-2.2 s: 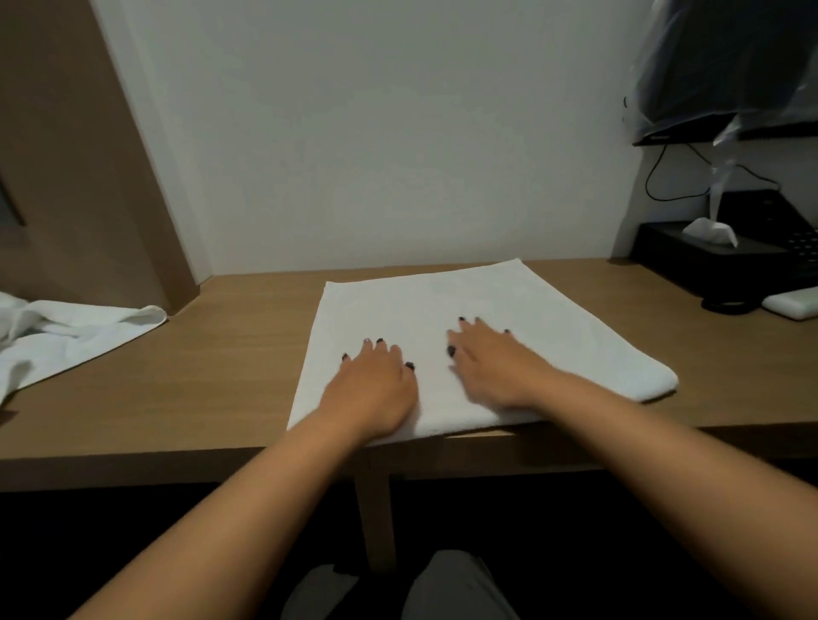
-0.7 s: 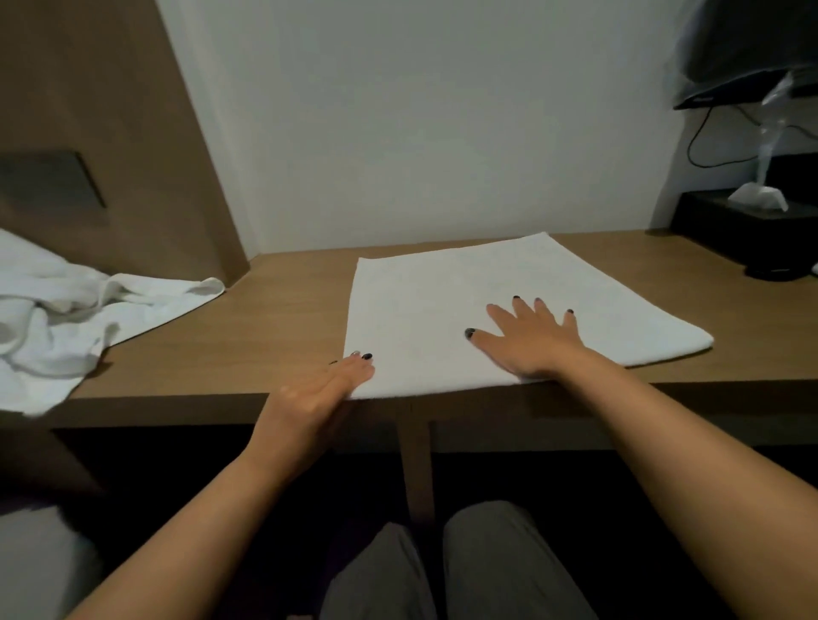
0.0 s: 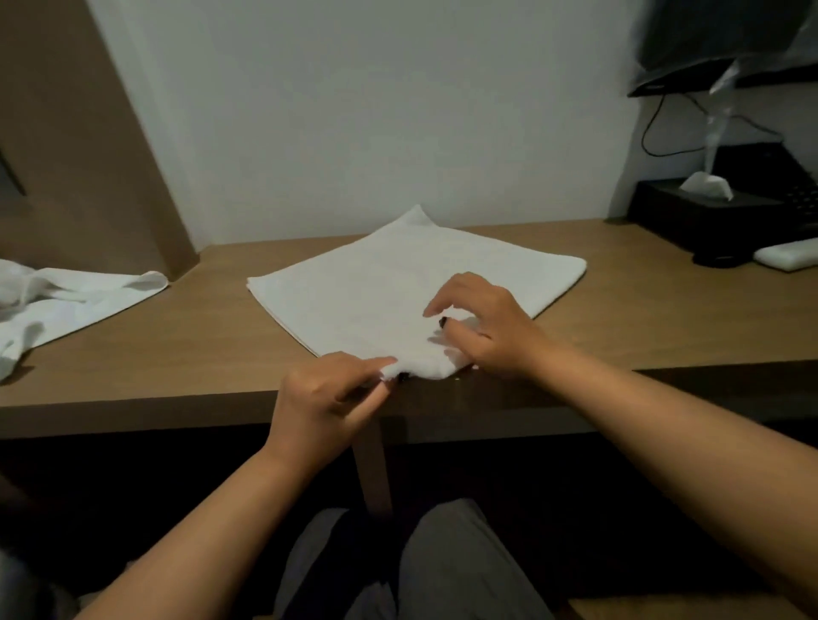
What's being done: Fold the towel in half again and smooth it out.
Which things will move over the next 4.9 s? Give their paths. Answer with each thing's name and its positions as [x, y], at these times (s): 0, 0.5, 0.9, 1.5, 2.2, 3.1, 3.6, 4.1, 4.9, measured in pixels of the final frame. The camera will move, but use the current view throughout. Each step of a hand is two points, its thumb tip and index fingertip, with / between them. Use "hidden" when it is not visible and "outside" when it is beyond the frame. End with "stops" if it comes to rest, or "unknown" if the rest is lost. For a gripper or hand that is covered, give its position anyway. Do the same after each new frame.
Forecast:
white folded towel: [415, 284] [433, 286] [432, 288] [421, 289] [423, 311] [415, 350] [415, 350] [416, 345] [401, 335]
left hand: [384, 375]/[387, 368] [414, 366]/[414, 326] [331, 321]/[317, 301] [273, 380]/[286, 347] [266, 341]/[252, 356] [361, 298]/[357, 276] [379, 286]/[363, 265] [306, 276]/[284, 286] [322, 256]/[300, 228]
right hand: [445, 317]/[430, 316] [464, 373]/[457, 354] [470, 365]/[461, 364] [558, 319]/[545, 326] [626, 293]/[615, 311] [428, 285]/[422, 273] [404, 296]/[401, 276] [401, 289]/[397, 271] [398, 286]/[398, 268]

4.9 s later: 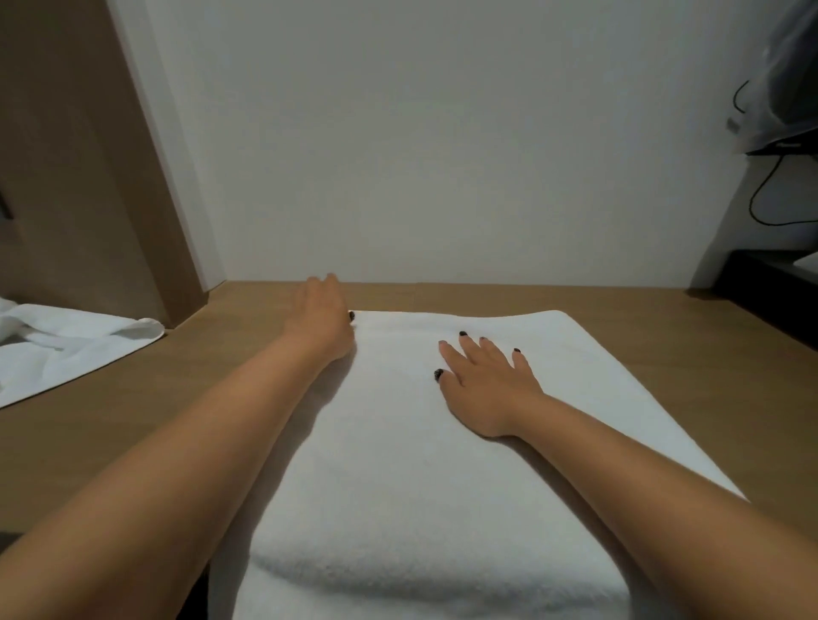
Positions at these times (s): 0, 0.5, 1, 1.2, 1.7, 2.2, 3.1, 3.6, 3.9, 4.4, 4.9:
white folded towel: [447, 445] [463, 442] [463, 442] [463, 442] [463, 442] [463, 442] [519, 461] [508, 474] [506, 474] [457, 373] [451, 383]
left hand: [350, 314]/[327, 279] [406, 345]/[386, 319] [405, 340]/[389, 315] [400, 370]/[395, 337] [350, 590]/[364, 459] outside/[331, 525] [240, 478]/[208, 443] [236, 494]/[255, 478] [231, 453]/[222, 451] [304, 300]/[300, 310] [329, 327]/[307, 347]
right hand: [443, 368]/[442, 340] [498, 334]/[518, 312] [461, 357]/[467, 323] [464, 358]/[470, 330] [497, 491]/[486, 464] outside/[622, 551] outside [759, 460]/[766, 458] [774, 458]/[756, 429] [567, 277]/[591, 288] [541, 320]/[553, 324]

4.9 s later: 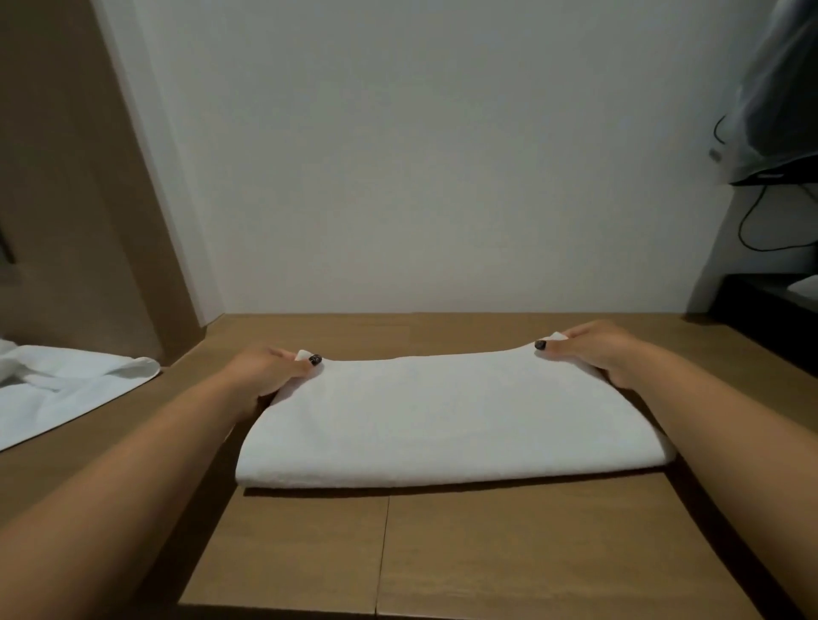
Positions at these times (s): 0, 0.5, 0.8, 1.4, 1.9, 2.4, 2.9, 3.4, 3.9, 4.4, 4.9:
white folded towel: [447, 415] [455, 355] [468, 314] [514, 355] [499, 475] [478, 454] [476, 460] [476, 460] [483, 456] [476, 464] [473, 465]
left hand: [323, 363]/[301, 383] [274, 282]/[271, 277] [214, 219]/[214, 209] [132, 198]/[144, 193] [303, 372]/[296, 389] [318, 385]/[311, 394] [429, 428]/[400, 393] [419, 428]/[374, 386] [411, 401]/[410, 395] [414, 398]/[409, 397] [425, 388]/[405, 400]
right hand: [535, 350]/[548, 354] [600, 257]/[599, 266] [716, 163]/[690, 177] outside [650, 337]/[676, 369] [578, 360]/[617, 389] [480, 419]/[464, 409] [467, 419]/[480, 378] [506, 391]/[510, 391] [505, 393]/[489, 390] [477, 390]/[479, 395]

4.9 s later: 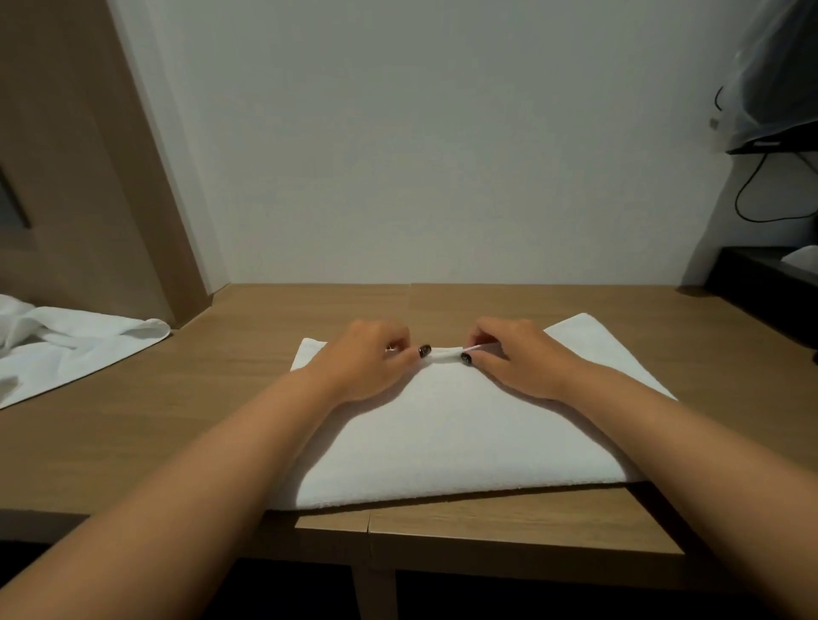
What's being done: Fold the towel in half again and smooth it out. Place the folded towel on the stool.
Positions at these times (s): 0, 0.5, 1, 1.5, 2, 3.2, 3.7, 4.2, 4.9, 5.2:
white folded towel: [463, 415] [450, 416] [453, 411] [462, 408] [462, 408] [462, 408] [478, 426] [489, 486] [432, 320] [393, 220]
left hand: [420, 348]/[401, 359] [410, 336]/[394, 351] [418, 334]/[384, 350] [403, 337]/[398, 321] [391, 419]/[368, 371] [363, 355]/[328, 331] [329, 423]/[291, 426] [295, 431]/[278, 437] [340, 220]/[329, 232] [281, 127]/[266, 154]
right hand: [470, 350]/[471, 355] [455, 344]/[467, 353] [447, 335]/[461, 339] [460, 339]/[449, 325] [475, 399]/[488, 354] [540, 359]/[574, 333] [642, 410]/[653, 409] [669, 435]/[670, 430] [479, 209]/[492, 223] [438, 110]/[452, 132]

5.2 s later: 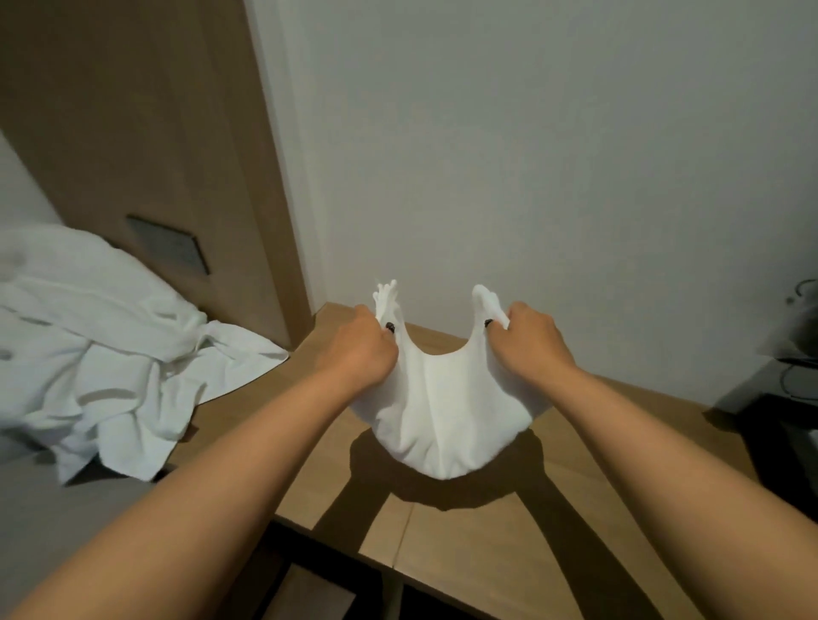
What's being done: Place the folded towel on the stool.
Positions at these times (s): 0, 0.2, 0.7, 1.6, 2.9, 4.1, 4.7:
white folded towel: [444, 409] [412, 403] [218, 456] outside hidden hidden hidden
left hand: [384, 322]/[371, 328] [341, 314]/[324, 323] [112, 391]/[97, 409] outside unknown
right hand: [498, 317]/[506, 329] [460, 300]/[472, 312] [231, 334]/[249, 339] outside unknown

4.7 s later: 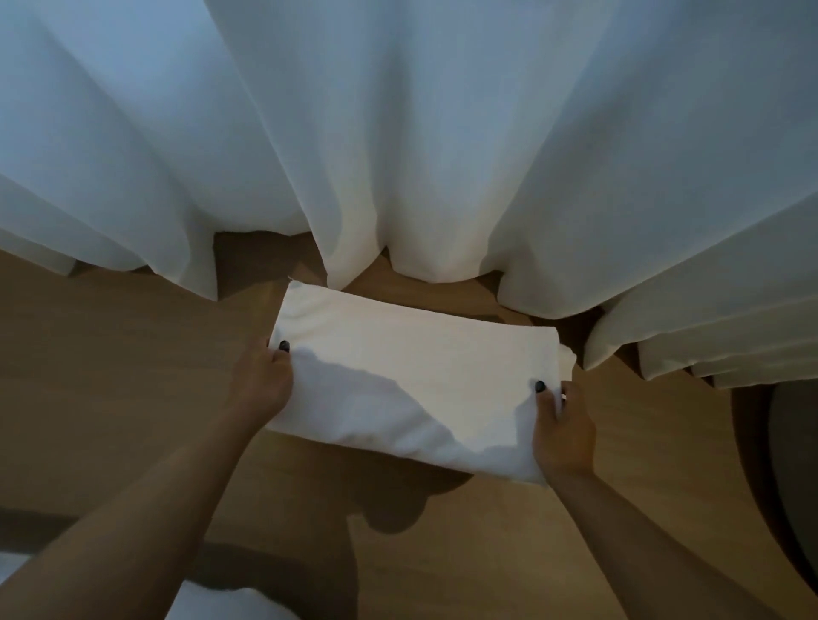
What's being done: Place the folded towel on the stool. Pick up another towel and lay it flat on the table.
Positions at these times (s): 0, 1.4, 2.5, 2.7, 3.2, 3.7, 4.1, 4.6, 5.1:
white folded towel: [412, 381] [443, 389] [443, 394] [443, 394] [443, 394] [443, 394] [443, 394] [443, 394] hidden
left hand: [282, 343]/[272, 339] [315, 352]/[304, 368] [402, 387]/[385, 333] [402, 387]/[384, 333] [434, 378]/[409, 332] [715, 453]/[655, 344] unknown
right hand: [542, 382]/[548, 390] [569, 391]/[585, 399] [491, 384]/[526, 335] [494, 385]/[537, 336] [537, 397]/[555, 353] outside unknown

